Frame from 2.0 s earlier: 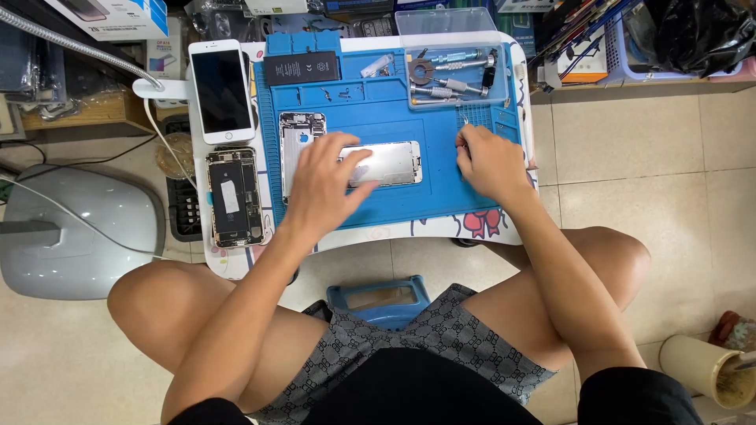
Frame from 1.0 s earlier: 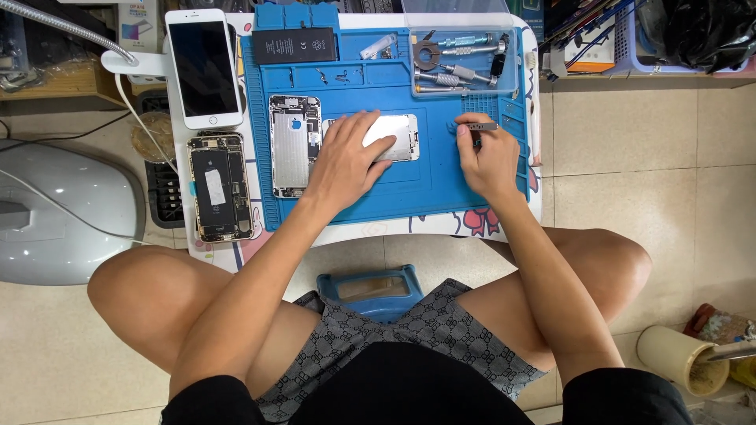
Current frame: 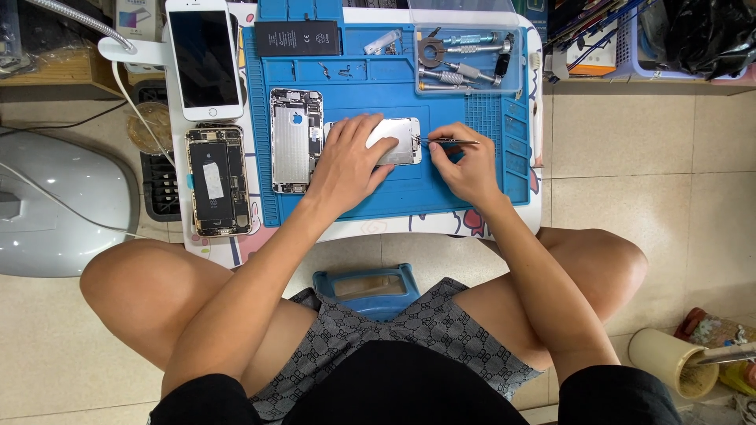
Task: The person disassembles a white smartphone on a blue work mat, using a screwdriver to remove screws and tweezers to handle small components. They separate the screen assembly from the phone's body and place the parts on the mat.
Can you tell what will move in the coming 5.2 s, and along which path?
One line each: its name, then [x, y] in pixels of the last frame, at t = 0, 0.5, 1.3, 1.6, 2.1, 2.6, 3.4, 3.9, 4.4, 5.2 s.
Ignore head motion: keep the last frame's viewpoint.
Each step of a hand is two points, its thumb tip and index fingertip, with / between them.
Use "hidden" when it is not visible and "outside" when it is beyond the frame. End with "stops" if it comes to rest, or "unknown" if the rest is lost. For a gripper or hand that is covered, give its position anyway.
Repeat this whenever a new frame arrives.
metal tweezers: [451, 142] [451, 141] [448, 138] [440, 137] [441, 136] [454, 138] [424, 191] [429, 193] [432, 185] [566, 135]
left hand: [390, 166]/[393, 144] [390, 166]/[392, 144] [393, 156]/[394, 138] [390, 147]/[391, 148] [390, 144]/[388, 147] [387, 135]/[391, 133] [391, 153]/[393, 146] [393, 151]/[395, 144] [391, 147]/[393, 141] [386, 168]/[385, 137]
right hand: [433, 141]/[428, 139] [432, 139]/[427, 138] [425, 143]/[421, 140] [417, 145]/[413, 141] [420, 143]/[416, 139] [416, 137]/[423, 128] [420, 174]/[406, 177] [415, 172]/[402, 176] [410, 163]/[400, 166] [538, 138]/[540, 132]

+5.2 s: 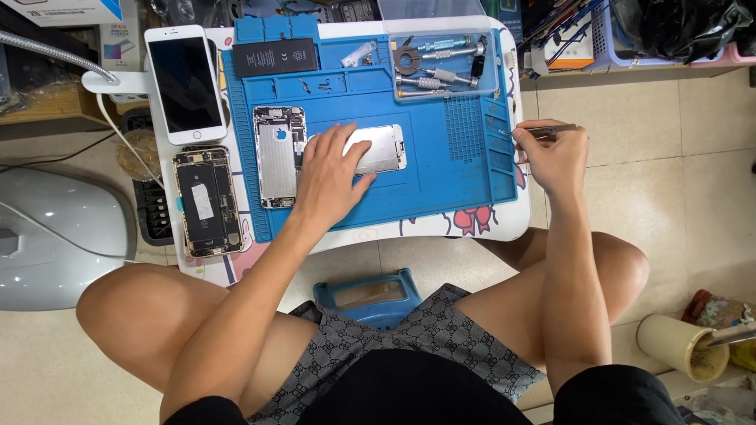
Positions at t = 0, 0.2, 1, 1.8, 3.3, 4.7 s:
metal tweezers: [543, 130] [541, 136] [538, 122] [413, 159] stops
silver precision screwdriver: [446, 77] [446, 77] [446, 77] [446, 77] [460, 63] [421, 124]
left hand: [371, 176]/[367, 146] [372, 177]/[367, 147] [372, 176]/[368, 146] [375, 176]/[382, 155] [402, 193]/[396, 155] [400, 192]/[397, 158]
right hand: [517, 135]/[519, 128] [517, 145]/[517, 137] [515, 124]/[518, 115] [442, 149]/[431, 140] [457, 59]/[455, 53] [404, 128]/[408, 128]

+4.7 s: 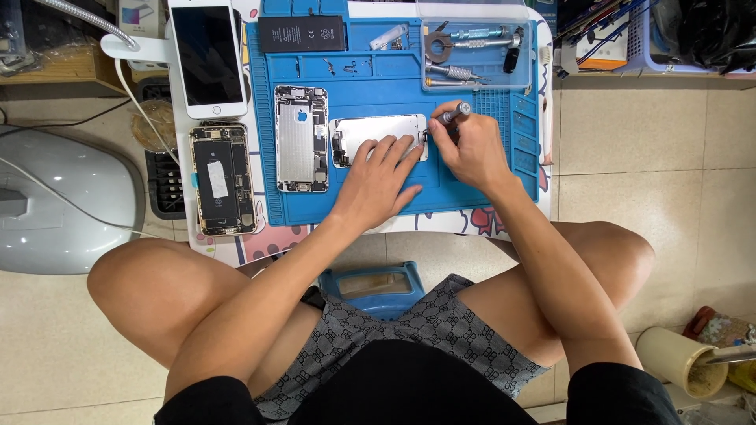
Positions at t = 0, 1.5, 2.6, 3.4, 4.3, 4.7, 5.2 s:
silver precision screwdriver: [450, 117] [431, 125] [432, 126] [441, 122] [477, 96] [490, 55] [477, 66]
right hand: [431, 119]/[435, 119] [436, 103]/[428, 97] [441, 109]/[432, 98] [435, 121]/[435, 101] [470, 81]/[481, 83] [494, 56]/[497, 35] [494, 63]/[488, 47]

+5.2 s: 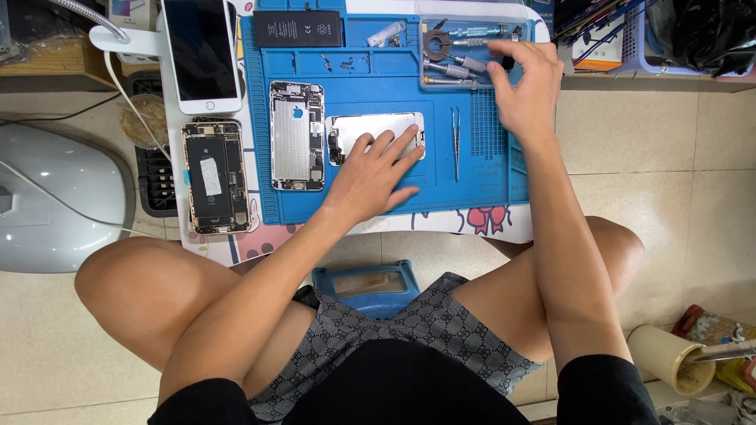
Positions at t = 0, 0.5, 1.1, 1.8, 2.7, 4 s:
metal tweezers: [456, 144] [465, 161] [499, 126] [461, 135] [459, 133] [572, 131]
right hand: [492, 63]/[486, 46] [456, 133]/[451, 123] [468, 123]/[461, 118] [436, 131]/[437, 132] [436, 130]/[436, 133] [547, 135]/[544, 135]

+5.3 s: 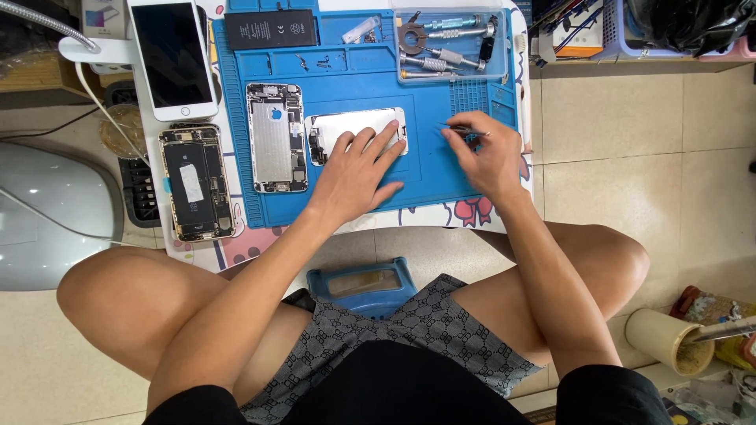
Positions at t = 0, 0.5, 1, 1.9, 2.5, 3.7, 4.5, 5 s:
metal tweezers: [465, 131] [444, 140] [444, 140] [444, 140] [444, 140] [444, 140] [444, 140] hidden
silver precision screwdriver: [452, 57] [452, 57] [452, 57] [452, 57] [452, 57] [452, 57] [480, 94] [442, 120]
white toothbrush: [524, 94] [524, 94] [524, 94] [258, 96] [216, 79] [233, 79] stops
left hand: [405, 182]/[403, 144] [404, 182]/[400, 144] [378, 156]/[363, 109] [219, 93]/[129, 40] [221, 98]/[150, 50] [260, 89]/[177, 32] [408, 186]/[401, 149] [408, 191]/[403, 146]
right hand: [446, 128]/[447, 122] [446, 132]/[436, 135] [529, 97]/[543, 86] [268, 112]/[271, 96] [224, 79]/[225, 77] [481, 64]/[480, 61] [462, 105]/[468, 88] [426, 127]/[432, 119]

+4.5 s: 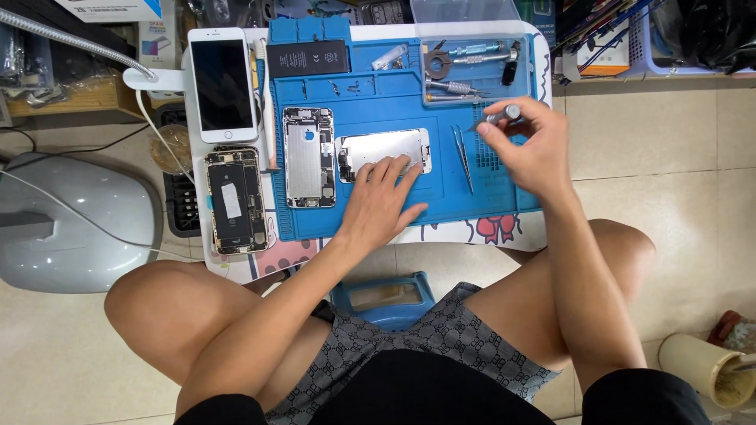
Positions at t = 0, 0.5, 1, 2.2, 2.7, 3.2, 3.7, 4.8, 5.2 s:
silver precision screwdriver: [496, 118] [460, 141] [448, 141] [433, 151] [425, 152] [428, 152] [429, 151] [430, 151] [451, 140]
right hand: [479, 128]/[484, 112] [444, 148]/[449, 141] [434, 148]/[434, 143] [424, 159]/[428, 135] [425, 139]/[433, 142] [434, 136]/[432, 133] [438, 139]/[430, 131] [438, 140]/[430, 131] [462, 124]/[453, 120]

